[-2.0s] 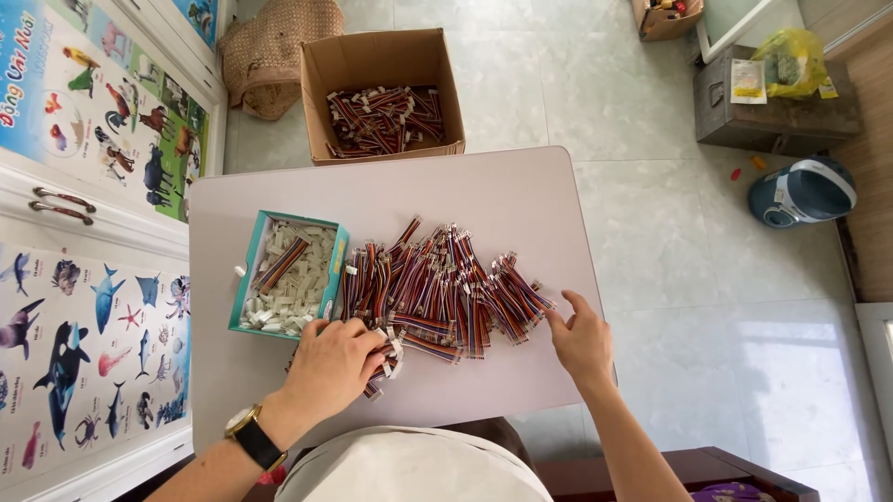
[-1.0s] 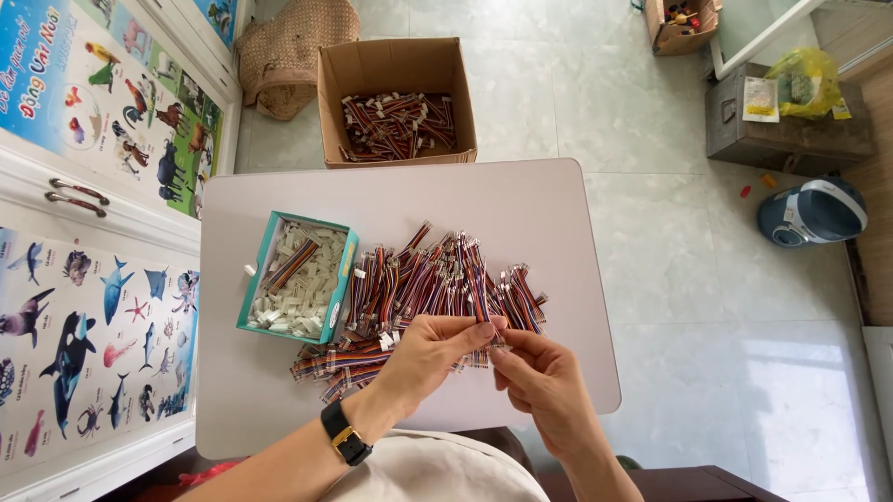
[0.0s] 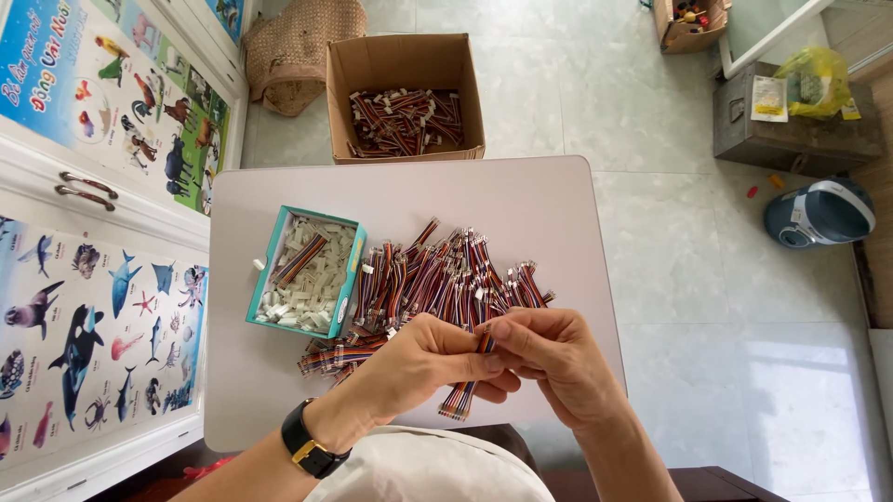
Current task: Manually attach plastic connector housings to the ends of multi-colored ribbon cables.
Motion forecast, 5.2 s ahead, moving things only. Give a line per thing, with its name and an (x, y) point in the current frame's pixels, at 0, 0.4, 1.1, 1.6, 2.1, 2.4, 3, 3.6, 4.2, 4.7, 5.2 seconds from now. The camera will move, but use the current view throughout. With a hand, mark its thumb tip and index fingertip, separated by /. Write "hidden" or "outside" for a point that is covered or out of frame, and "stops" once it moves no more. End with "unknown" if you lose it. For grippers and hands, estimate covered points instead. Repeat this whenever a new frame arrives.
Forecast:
multi-colored ribbon cable: (467, 374) (463, 359) (468, 365) (471, 381) (410, 385) (406, 383) (406, 387) (410, 389) (421, 382) (428, 369) (443, 365)
left hand: (497, 361)/(512, 365) (488, 339)/(500, 343) (474, 372)/(487, 378) (480, 393)/(486, 401) (468, 381)/(467, 394) (465, 379)/(467, 392) (462, 385)/(461, 399) (471, 389)/(471, 400) (473, 385)/(464, 399) (468, 383)/(468, 399) (459, 372)/(454, 395)
right hand: (502, 330)/(485, 334) (506, 319)/(486, 318) (498, 361)/(476, 346) (496, 358)/(478, 349) (504, 371)/(483, 352) (503, 368)/(483, 351) (500, 374)/(481, 355) (506, 374)/(485, 357) (496, 380)/(485, 365) (485, 381)/(478, 365) (475, 377)/(471, 363)

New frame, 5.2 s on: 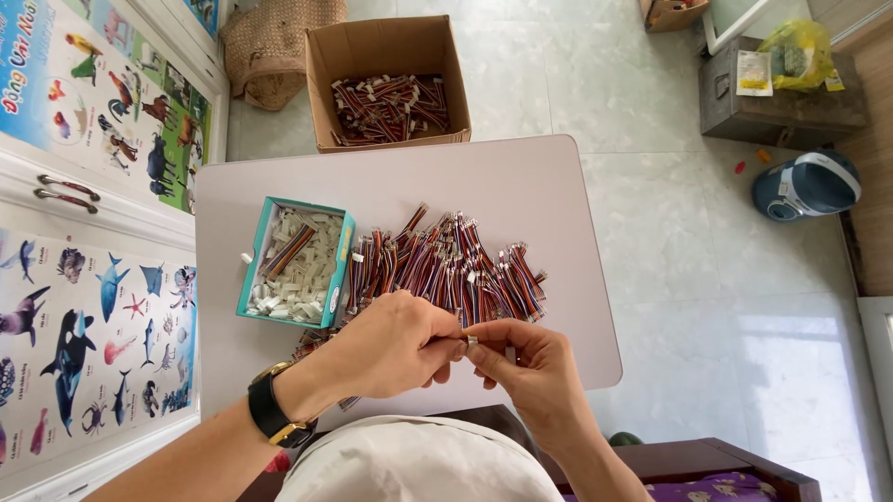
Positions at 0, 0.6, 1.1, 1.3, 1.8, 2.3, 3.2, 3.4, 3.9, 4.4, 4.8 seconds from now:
multi-colored ribbon cable: hidden hidden (532, 282) (529, 284) (472, 307) (473, 364) (438, 376) (432, 364) (430, 364) (407, 359) (400, 367)
white plastic connector housing: hidden hidden hidden hidden hidden hidden (505, 324) (490, 356) (487, 343) stops
left hand: (452, 349)/(448, 372) (444, 355)/(442, 357) (437, 326)/(437, 319) (496, 334)/(502, 315) (470, 283)/(489, 283) (499, 345)/(510, 354) (472, 362)/(483, 373) (465, 348)/(479, 361) (474, 357)/(481, 369) (468, 351)/(467, 366) (466, 361)/(470, 370)
right hand: (469, 355)/(464, 341) (476, 347)/(470, 350) (550, 311)/(549, 311) (535, 324)/(524, 318) (486, 353)/(481, 353) (519, 316)/(505, 339) (517, 328)/(497, 307) (494, 368)/(477, 321) (497, 348)/(481, 340) stops

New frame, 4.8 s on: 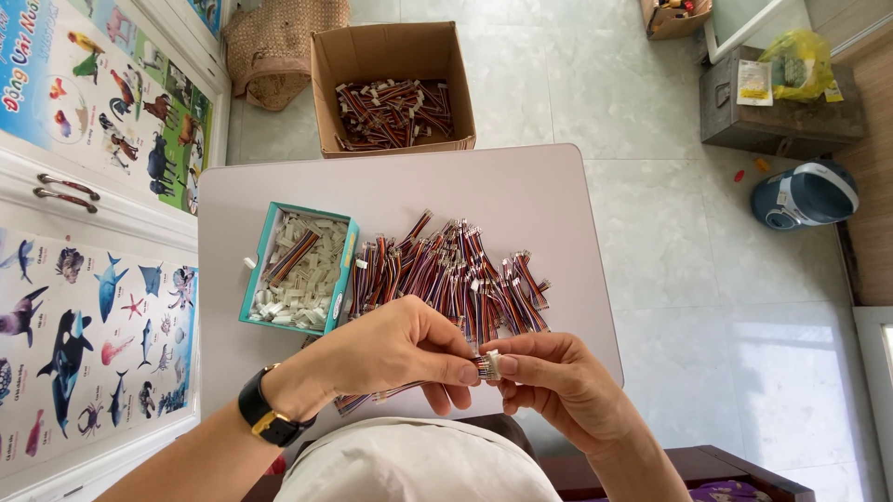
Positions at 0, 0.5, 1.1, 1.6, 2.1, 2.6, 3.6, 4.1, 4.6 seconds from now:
multi-colored ribbon cable: (407, 385) (407, 383) (413, 374) (421, 369) (436, 353) (451, 349) hidden hidden hidden
bunch of ribbon cables with white connectors: (336, 360) (336, 360) (336, 360) (336, 360) (336, 360) (336, 360) (346, 366) (346, 375) (340, 379)
left hand: (474, 380)/(477, 389) (469, 373)/(474, 384) (469, 364)/(462, 383) (478, 350)/(476, 368) (475, 364)/(471, 384) (463, 359)/(453, 380) (369, 392)/(353, 354) (353, 409)/(352, 364) (354, 404)/(354, 357)
right hand: (509, 363)/(488, 349) (501, 360)/(484, 348) (485, 360)/(477, 348) (496, 354)/(485, 339) (499, 355)/(490, 342) (486, 358)/(477, 342) (444, 371)/(445, 351) (443, 375)/(443, 356) (403, 398)/(397, 371)

